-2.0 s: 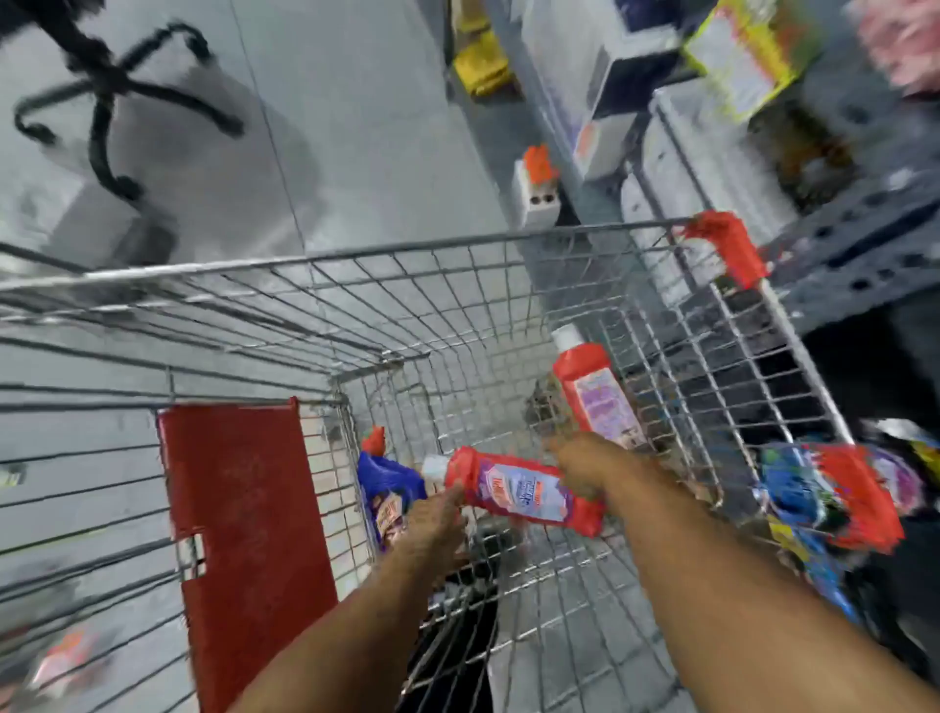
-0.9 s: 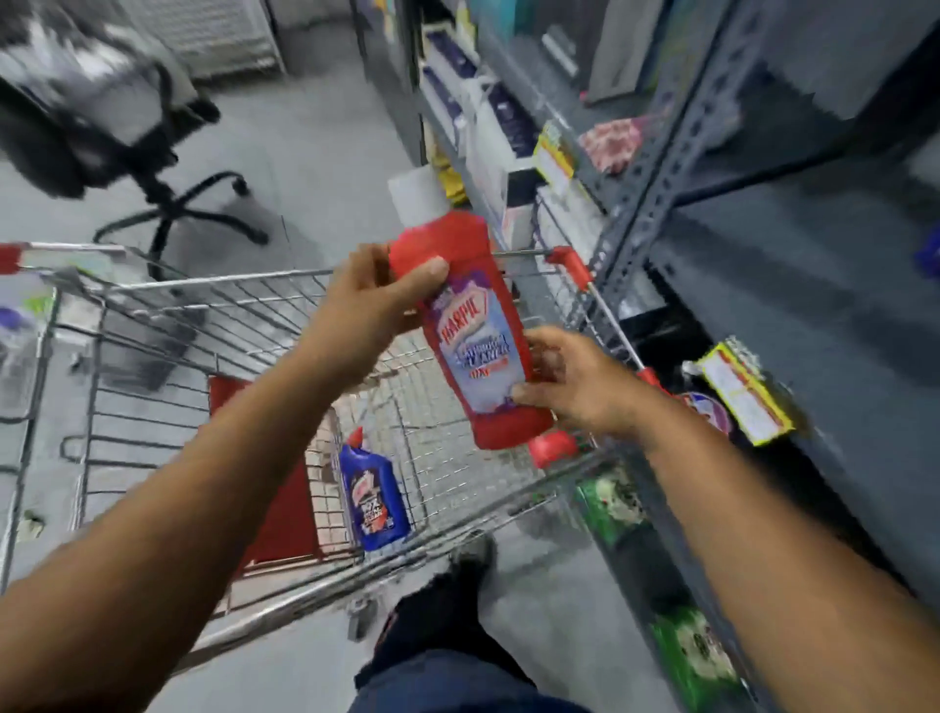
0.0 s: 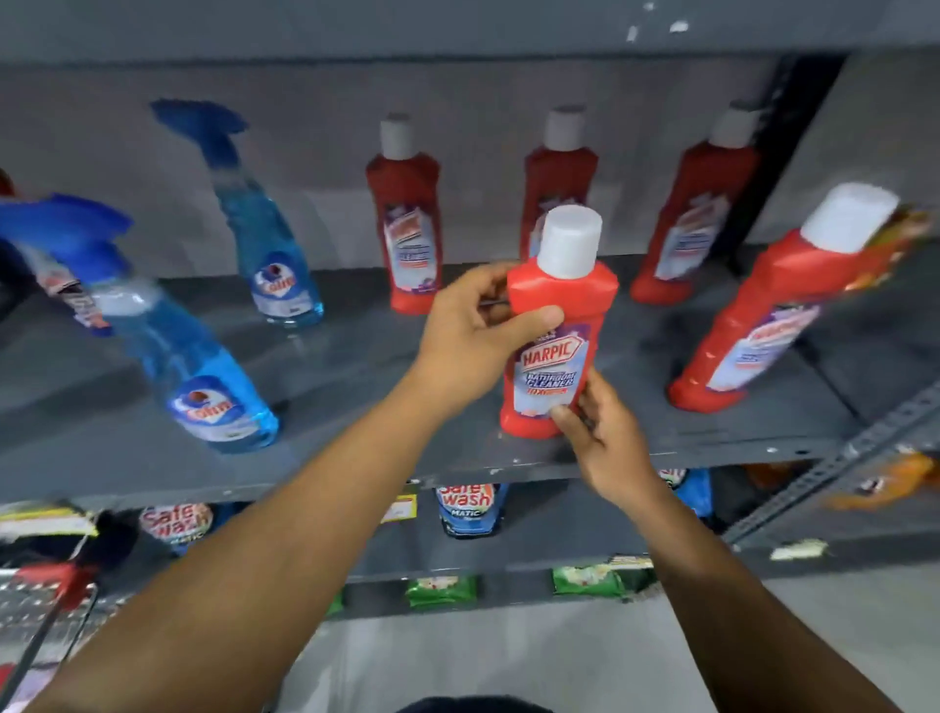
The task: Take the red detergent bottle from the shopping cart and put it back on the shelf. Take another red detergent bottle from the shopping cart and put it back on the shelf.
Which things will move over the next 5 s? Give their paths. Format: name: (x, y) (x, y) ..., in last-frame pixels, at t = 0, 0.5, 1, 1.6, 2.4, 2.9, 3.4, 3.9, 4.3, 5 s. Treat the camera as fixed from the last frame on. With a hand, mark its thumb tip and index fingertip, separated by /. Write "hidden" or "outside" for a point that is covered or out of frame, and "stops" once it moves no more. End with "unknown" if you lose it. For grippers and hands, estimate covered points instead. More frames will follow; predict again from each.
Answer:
red Harpic bottle with white cap: (555, 338) (590, 324) hidden hidden hidden hidden (589, 329) stops
red Harpic bottle with white cap: (222, 614) (222, 614) (222, 614) (198, 644) (178, 684) outside (342, 406) (441, 340) (417, 372) (417, 372)
left hand: (551, 322)/(535, 278) (561, 338)/(542, 287) outside outside outside outside (276, 416)/(244, 357) (418, 341)/(394, 283) (119, 535)/(103, 509) outside
right hand: (550, 406)/(559, 364) (600, 403)/(625, 360) (215, 541)/(203, 533) outside/(77, 695) outside/(58, 698) outside (293, 500)/(302, 432) (417, 404)/(435, 356) (376, 528)/(406, 470) outside

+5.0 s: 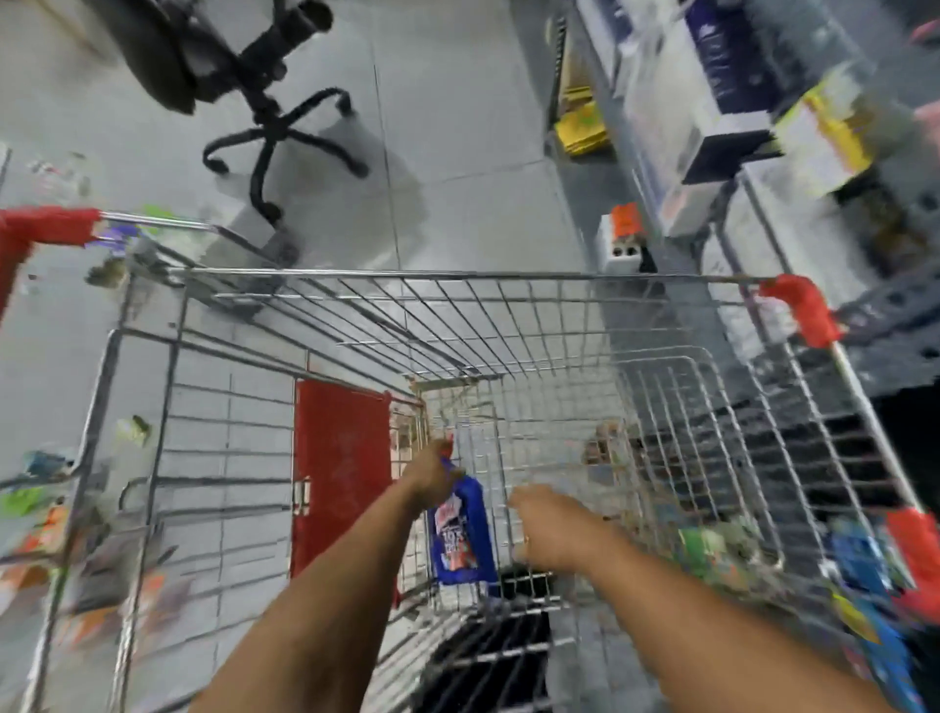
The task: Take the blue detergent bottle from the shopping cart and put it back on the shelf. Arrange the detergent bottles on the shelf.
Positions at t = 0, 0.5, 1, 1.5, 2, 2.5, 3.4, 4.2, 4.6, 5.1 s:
dark blue Harpic bottle with orange cap: (458, 525) (458, 535) (534, 465) outside outside outside outside stops
left hand: (458, 477)/(447, 455) (459, 460)/(442, 448) (535, 415)/(537, 392) outside unknown
right hand: (518, 546)/(513, 506) (453, 560)/(474, 541) (542, 518)/(556, 486) outside outside outside outside unknown

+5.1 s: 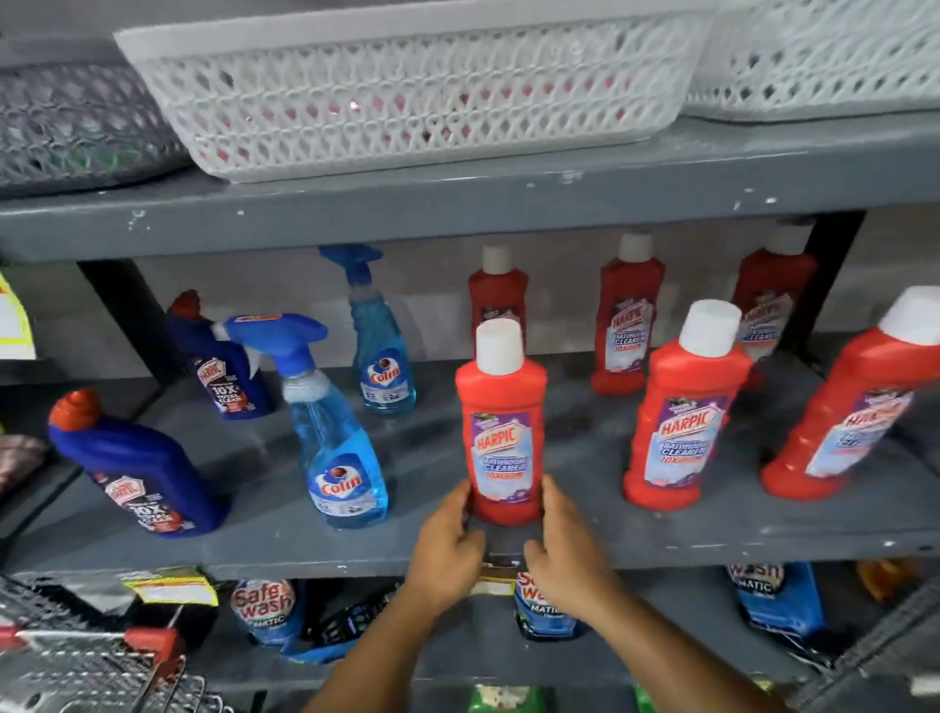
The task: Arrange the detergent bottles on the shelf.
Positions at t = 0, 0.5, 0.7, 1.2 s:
left hand: (473, 544)/(495, 477) (458, 545)/(471, 487) (544, 579)/(578, 533) (634, 540)/(649, 470)
right hand: (529, 540)/(538, 475) (550, 536)/(554, 472) (697, 557)/(698, 495) (689, 528)/(690, 460)

